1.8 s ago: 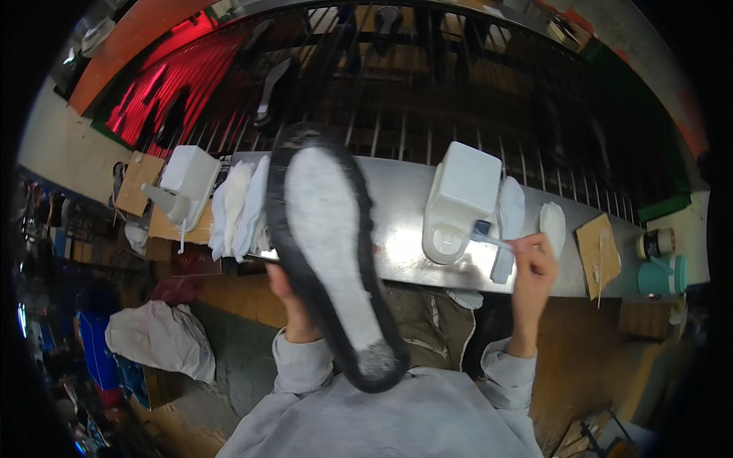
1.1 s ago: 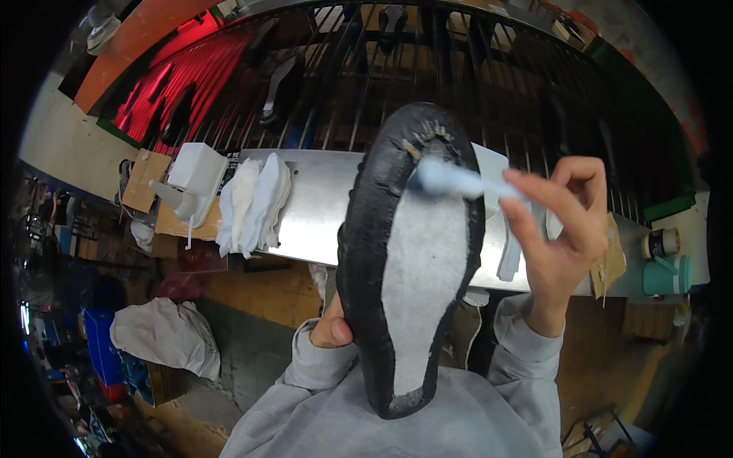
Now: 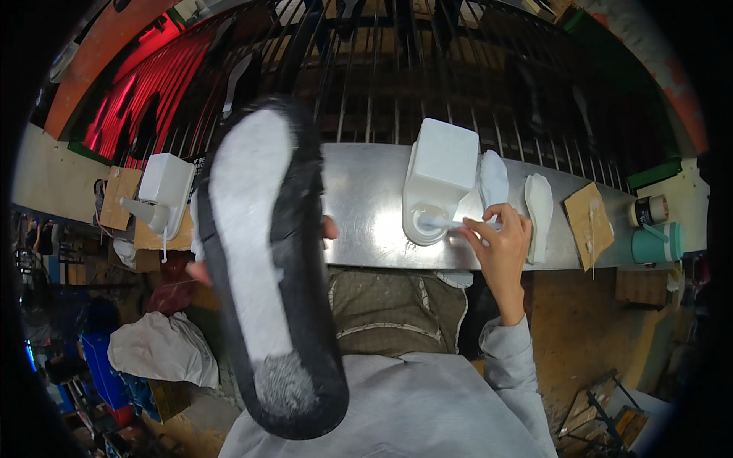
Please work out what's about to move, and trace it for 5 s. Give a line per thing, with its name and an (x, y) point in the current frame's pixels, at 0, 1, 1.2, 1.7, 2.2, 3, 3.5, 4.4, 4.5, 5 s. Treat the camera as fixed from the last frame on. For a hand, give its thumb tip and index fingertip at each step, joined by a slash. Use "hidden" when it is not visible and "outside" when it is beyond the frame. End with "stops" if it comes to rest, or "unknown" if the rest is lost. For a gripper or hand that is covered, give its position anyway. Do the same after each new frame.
black shoe with white bottom pad: (269, 269) (331, 234) (344, 231) (381, 238) (411, 257) (392, 249) (375, 249) (349, 262) (343, 256) (310, 248)
pale blue glue brush: (454, 224) (461, 282) (436, 280) (450, 220) (492, 154) (484, 293) (482, 306) (469, 295) (437, 243) (445, 292)
left hand: (202, 262)/(301, 188) (328, 319)/(333, 214) (354, 348)/(373, 228) (390, 381)/(391, 229) (401, 387)/(407, 247) (391, 399)/(362, 195) (382, 395)/(364, 196) (341, 367)/(350, 228) (329, 339)/(337, 217) (285, 310)/(304, 201)
right hand: (470, 234)/(475, 223) (457, 297)/(476, 247) (433, 299)/(458, 242) (449, 251)/(487, 190) (494, 193)/(533, 147) (471, 301)/(498, 231) (479, 316)/(494, 252) (452, 302)/(465, 254) (443, 265)/(455, 224) (449, 301)/(461, 248)

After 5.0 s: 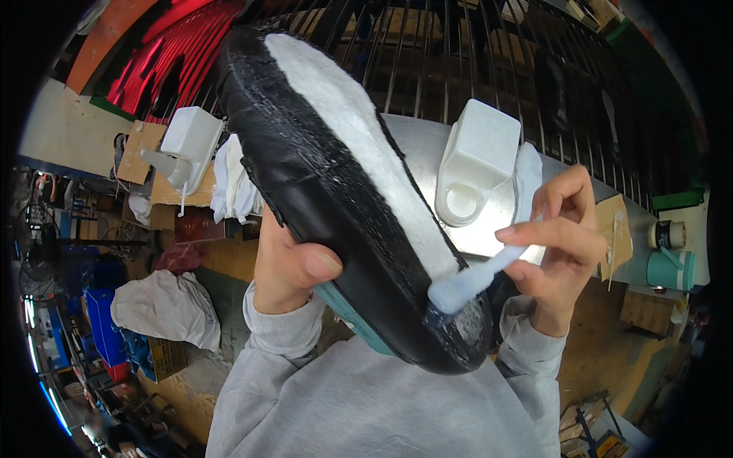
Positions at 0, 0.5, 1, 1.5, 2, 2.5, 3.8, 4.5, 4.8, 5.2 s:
black shoe with white bottom pad: (349, 206) (352, 224) (390, 272) (378, 314) (403, 320) (412, 319) (328, 164) (421, 182) (448, 199) (448, 193)
pale blue glue brush: (483, 271) (510, 298) (481, 288) (436, 284) (437, 285) (448, 281) (529, 200) (552, 178) (619, 131) (572, 252)
left hand: (318, 270)/(343, 159) (288, 240)/(336, 158) (333, 202)/(403, 204) (383, 225)/(457, 260) (434, 244)/(491, 334) (422, 232)/(505, 338) (326, 157)/(255, 126) (445, 223)/(438, 332) (451, 228)/(461, 363) (434, 215)/(468, 353)
right hand: (485, 281)/(505, 226) (496, 307)/(513, 252) (467, 303)/(476, 244) (435, 289)/(427, 239) (450, 302)/(433, 236) (461, 294)/(443, 237) (533, 216)/(534, 207) (538, 203)/(595, 150) (595, 174)/(645, 130) (556, 254)/(607, 186)

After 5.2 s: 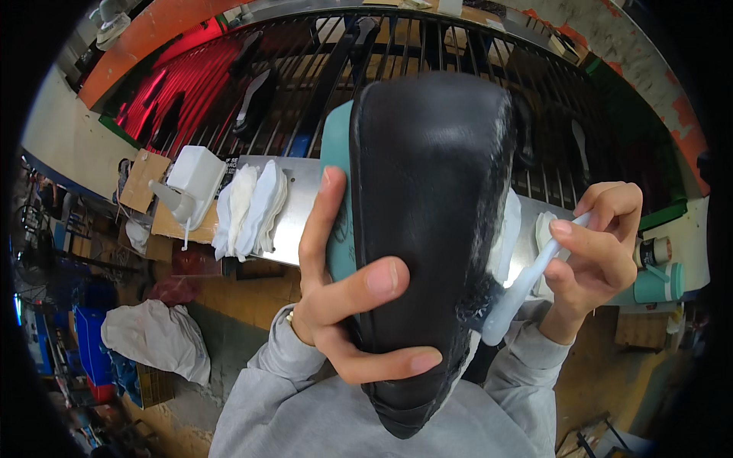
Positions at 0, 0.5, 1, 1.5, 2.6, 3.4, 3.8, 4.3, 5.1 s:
black shoe with white bottom pad: (424, 240) (400, 226) (360, 222) (375, 231) (377, 242) (368, 236) (379, 238) (382, 254) (397, 283)
pale blue glue brush: (527, 281) (512, 311) (501, 326) (513, 292) (499, 329) (496, 336) (497, 317) (499, 343) (477, 314)
left hand: (415, 258)/(441, 362) (425, 300)/(425, 335) (405, 255)/(376, 273) (413, 275)/(384, 266) (420, 231)/(370, 214) (387, 205)/(346, 165) (410, 215)/(372, 172) (383, 211)/(349, 156) (397, 264)/(383, 199)
right hand: (515, 283)/(554, 224) (499, 321)/(527, 265) (483, 330)/(508, 279) (496, 296)/(535, 244) (486, 341)/(519, 293) (480, 341)/(503, 294) (482, 324)/(508, 271) (484, 352)/(508, 306) (462, 324)/(484, 272)

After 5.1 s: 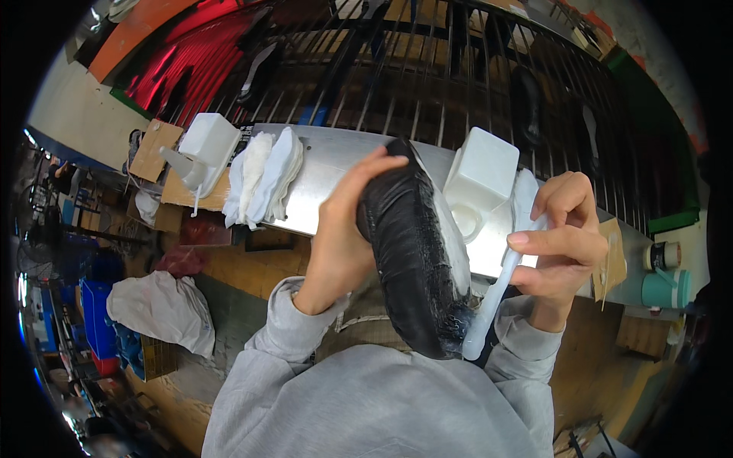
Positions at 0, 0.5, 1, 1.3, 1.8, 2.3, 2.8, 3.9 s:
black shoe with white bottom pad: (415, 252) (425, 297) (420, 297) (381, 290) (374, 289) (330, 156) (416, 87) (414, 71)
pale blue glue brush: (499, 286) (477, 279) (472, 284) (455, 276) (461, 281) (598, 226) (596, 267) (597, 270)
black shoe with gray scuffed bottom: (527, 106) (527, 106) (527, 106) (527, 106) (527, 106) (527, 106) (527, 106) (502, 99)
left hand: (416, 232)/(406, 163) (440, 307)/(456, 266) (425, 319)/(451, 279) (387, 296)/(412, 240) (337, 296)/(396, 221) (289, 139)/(376, 118) (412, 85)/(432, 90) (516, 129)/(510, 111)
right hand: (482, 297)/(510, 240) (472, 283)/(491, 225) (475, 286)/(485, 236) (466, 272)/(464, 245) (476, 271)/(473, 250) (588, 234)/(585, 222) (589, 270)/(587, 261) (594, 274)/(590, 271)

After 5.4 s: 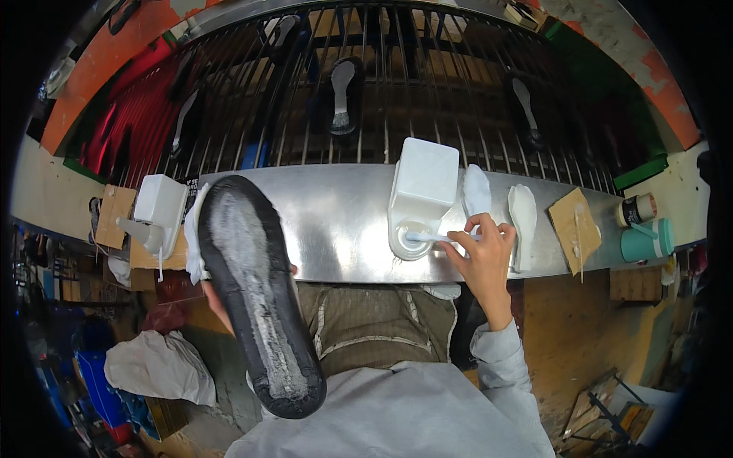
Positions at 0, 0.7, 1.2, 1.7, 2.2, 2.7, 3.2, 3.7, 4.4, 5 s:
pale blue glue brush: (441, 237) (456, 239) (420, 245) (420, 275) (443, 290) (434, 240) (440, 243) (410, 276) (462, 195) (482, 272)
black shoe with gray scuffed bottom: (259, 295) (320, 265) (343, 268) (345, 263) (311, 274) (248, 299) (260, 277) (334, 240) (388, 265) (397, 266)
left hand: (188, 283)/(256, 231) (239, 273)/(290, 230) (235, 291)/(312, 231) (258, 273)/(332, 226) (238, 238)/(300, 211) (180, 307)/(245, 207) (215, 302)/(245, 241) (351, 355)/(359, 251) (389, 383)/(391, 264) (381, 394)/(389, 258)
right hand: (446, 247)/(455, 237) (458, 239)/(465, 219) (446, 235)/(449, 216) (455, 252)/(448, 243) (454, 283)/(450, 273) (446, 248)/(450, 239) (459, 250)/(461, 243) (405, 291)/(426, 241) (457, 226)/(497, 175) (459, 270)/(494, 205)

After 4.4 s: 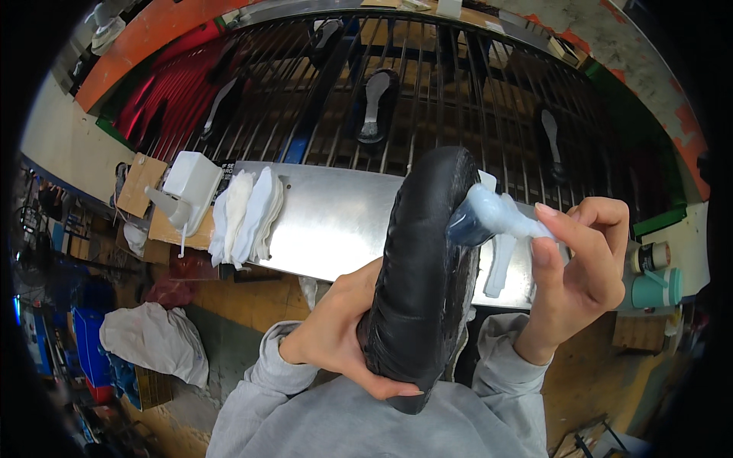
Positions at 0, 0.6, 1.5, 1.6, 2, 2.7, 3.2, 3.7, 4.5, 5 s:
pale blue glue brush: (510, 220) (518, 292) (503, 327) (503, 334) (483, 303) (484, 315) (495, 354) (479, 331) (459, 332) (432, 320)
black shoe with gray scuffed bottom: (424, 277) (433, 280) (409, 262) (408, 266) (352, 253) (364, 262) (329, 259) (340, 262) (376, 314) (374, 322)
left hand: (409, 390)/(432, 276) (401, 399)/(434, 269) (403, 400)/(410, 253) (397, 397)/(405, 257) (372, 382)/(369, 265) (379, 398)/(410, 291) (321, 328)/(300, 225) (321, 293)/(314, 213) (335, 246)/(380, 247) (338, 248)/(394, 263)
right hand: (500, 248)/(542, 206) (496, 288)/(537, 232) (497, 339)/(523, 285) (495, 344)/(521, 292) (471, 318)/(491, 273) (472, 319)/(498, 270) (474, 364)/(494, 323) (469, 336)/(490, 286) (446, 342)/(455, 295) (426, 324)/(428, 281)

